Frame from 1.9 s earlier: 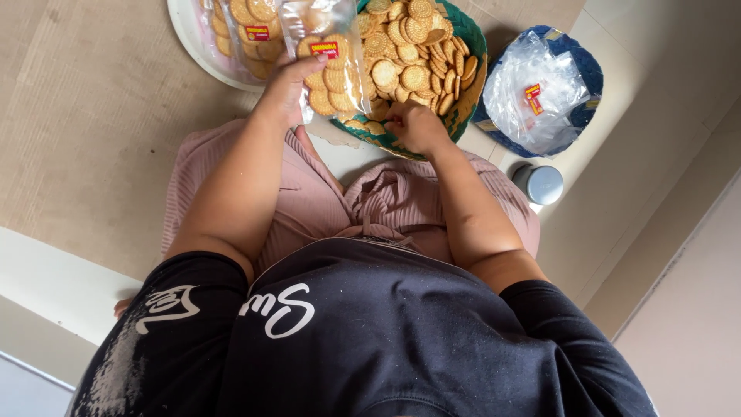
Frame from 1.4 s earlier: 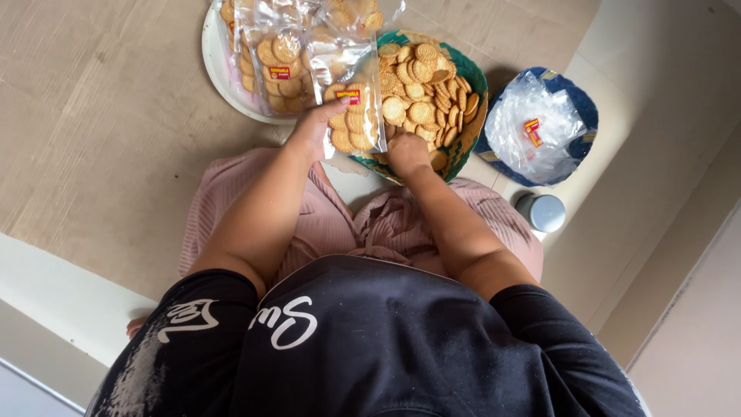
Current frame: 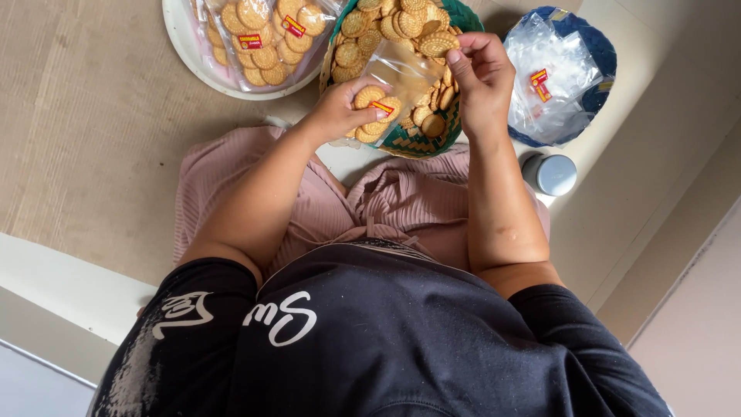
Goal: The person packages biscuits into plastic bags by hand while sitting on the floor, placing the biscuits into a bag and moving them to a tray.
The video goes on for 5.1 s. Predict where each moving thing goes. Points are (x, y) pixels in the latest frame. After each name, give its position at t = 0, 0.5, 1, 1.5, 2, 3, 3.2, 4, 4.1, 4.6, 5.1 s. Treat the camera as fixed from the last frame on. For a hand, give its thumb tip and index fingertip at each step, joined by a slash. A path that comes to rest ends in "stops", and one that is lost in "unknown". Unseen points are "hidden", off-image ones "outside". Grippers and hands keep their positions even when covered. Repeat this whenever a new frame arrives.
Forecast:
clear labeled bag of biscuits: (387, 97) (389, 101) (385, 114) (384, 126) (387, 125) (311, 61) (303, 54) (314, 68) (330, 80) (371, 106) (372, 110)
round golden biscuit: (438, 44) (419, 77) (414, 83) (405, 109) (400, 106) (291, 38) (278, 29) (295, 44) (316, 58) (366, 98) (367, 102)
round golden biscuit: hidden hidden hidden hidden hidden hidden hidden (393, 81) (403, 71) (416, 59) (406, 89)
left hand: (378, 117)/(386, 93) (375, 120)/(389, 94) (377, 135)/(394, 109) (377, 139)/(390, 113) (383, 141)/(393, 110) (305, 50)/(307, 47) (293, 44)/(301, 38) (312, 69)/(311, 53) (329, 86)/(331, 53) (369, 126)/(381, 102) (367, 126)/(368, 110)
right hand: (450, 55)/(456, 42) (432, 80)/(431, 62) (420, 96)/(427, 74) (418, 112)/(417, 99) (412, 109)/(413, 92) (413, 110)/(415, 107) (371, 131)/(367, 125) (398, 85)/(407, 71) (413, 73)/(417, 57) (427, 66)/(436, 46) (416, 91)/(420, 80)

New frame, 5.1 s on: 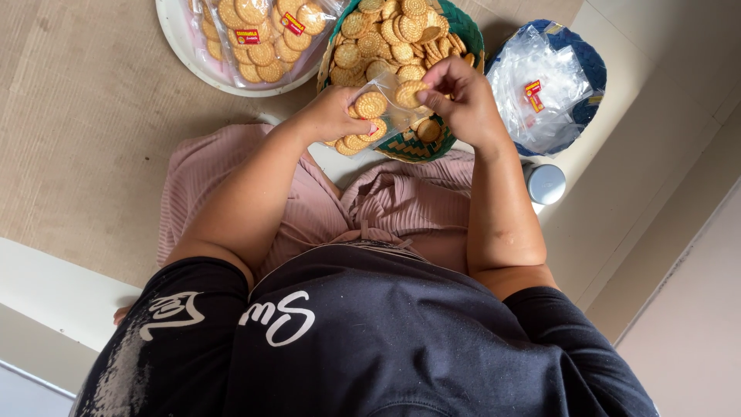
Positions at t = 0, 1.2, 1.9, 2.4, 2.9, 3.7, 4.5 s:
clear labeled bag of biscuits: (376, 114) (369, 131) (369, 137) (375, 117) (381, 123) (401, 123) (392, 119)
round golden biscuit: (411, 94) (390, 122) (389, 135) (385, 113) (389, 116) hidden hidden
left hand: (369, 128)/(371, 113) (372, 141)/(396, 106) (392, 137)/(390, 120) (379, 95)/(379, 81) (378, 93)/(380, 95) (382, 104)/(381, 97) (388, 87)/(386, 78)
right hand: (421, 97)/(426, 86) (404, 124)/(385, 103) (396, 131)/(382, 109) (390, 92)/(391, 89) (402, 88)/(403, 95) (397, 88)/(404, 88) (403, 78)/(407, 74)

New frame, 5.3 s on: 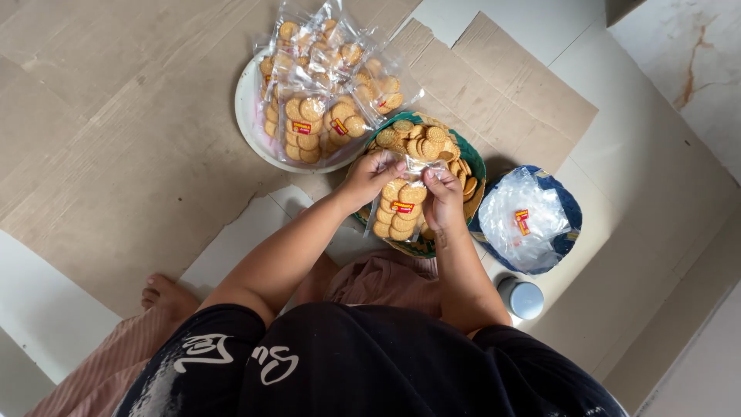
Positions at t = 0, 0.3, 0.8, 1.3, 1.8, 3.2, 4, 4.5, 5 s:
clear labeled bag of biscuits: (402, 203) (386, 205) (381, 200) (384, 195) (383, 195) (387, 188) (422, 172) (440, 179) (419, 159)
left hand: (410, 164)/(407, 174) (394, 160)/(394, 171) (393, 152)/(387, 163) (396, 161)/(393, 163) (389, 149)/(386, 158) (181, 218)/(167, 211) (367, 285)/(385, 278) (380, 255)/(380, 231) (385, 289)/(385, 288)
right hand: (428, 169)/(425, 175) (411, 172)/(400, 174) (416, 169)/(407, 177) (428, 156)/(413, 171) (424, 156)/(410, 172) (437, 167)/(427, 169) (470, 157)/(458, 154) (495, 167)/(483, 167) (474, 143)/(456, 142)

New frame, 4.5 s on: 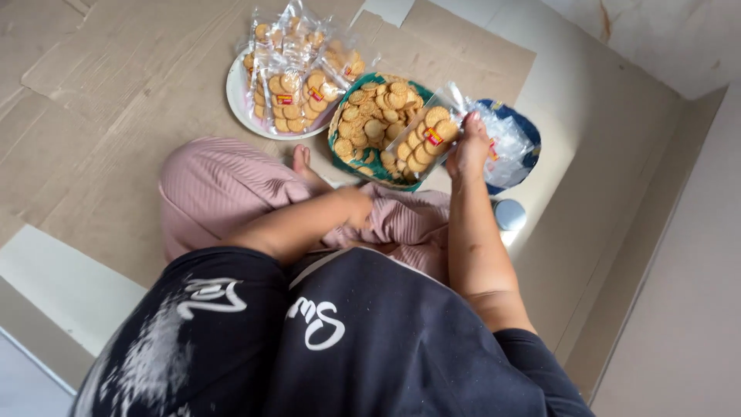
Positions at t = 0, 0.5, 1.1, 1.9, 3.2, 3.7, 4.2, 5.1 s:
clear labeled bag of biscuits: (428, 136) (406, 118) (388, 136) (390, 135) (355, 157) (361, 158) (352, 145) (249, 69)
left hand: (386, 217)/(382, 199) (396, 241)/(396, 242) (350, 205)/(351, 201) (354, 189)/(346, 181) (357, 131)/(355, 133) (356, 134)/(358, 138) (347, 117)/(346, 124) (239, 133)/(211, 108)
right hand: (477, 112)/(467, 116) (452, 90)/(436, 94) (414, 104)/(409, 112) (412, 105)/(406, 109) (361, 124)/(366, 128) (356, 124)/(366, 127) (381, 122)/(375, 133) (266, 81)/(276, 76)

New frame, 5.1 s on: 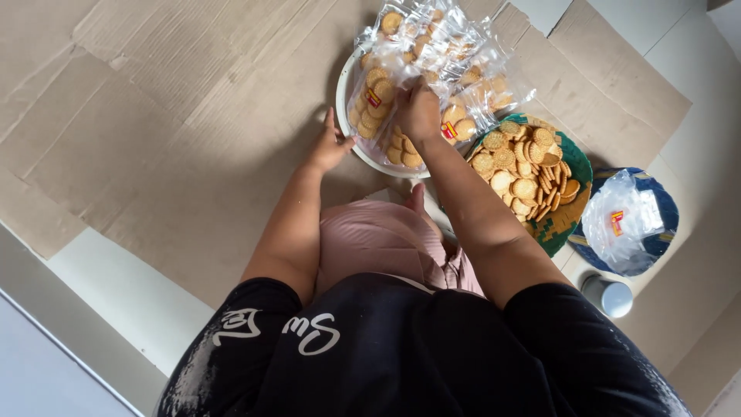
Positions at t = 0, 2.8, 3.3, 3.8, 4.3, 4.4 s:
clear plastic bag with red label: (617, 221) (617, 221) (617, 221) (617, 221) (640, 192) (643, 194)
left hand: (354, 139)/(330, 108) (367, 121)/(376, 100) unknown
right hand: (402, 90)/(413, 86) (726, 351)/(740, 354) unknown

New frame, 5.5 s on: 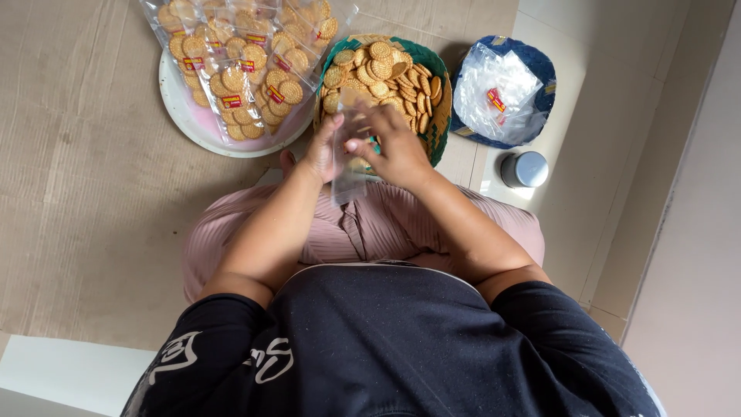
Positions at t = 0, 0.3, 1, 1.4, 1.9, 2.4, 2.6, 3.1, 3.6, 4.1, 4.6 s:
clear plastic bag with red label: (351, 153) (349, 151) (355, 165) (376, 155) (366, 148) (331, 112) (321, 105) (319, 109) (334, 121) (344, 132) (357, 138)
round golden biscuit: hidden hidden hidden hidden hidden hidden hidden hidden hidden (388, 119) (396, 79)
left hand: (342, 113)/(359, 104) (343, 120)/(375, 111) (363, 141)/(381, 129) (374, 162)/(391, 134) (377, 139)/(384, 114) (313, 84)/(348, 79) (293, 77)/(334, 68) (294, 84)/(324, 64) (305, 88)/(350, 82) (317, 90)/(369, 107) (339, 100)/(383, 124)
right hand: (348, 143)/(357, 101) (363, 130)/(364, 98) (380, 162)/(381, 155) (410, 149)/(414, 140) (393, 148)/(401, 144) (413, 114)/(412, 111) (382, 138)/(377, 135) (349, 164)/(344, 145) (355, 166)/(361, 159) (401, 119)/(390, 112) (413, 81)/(413, 68)

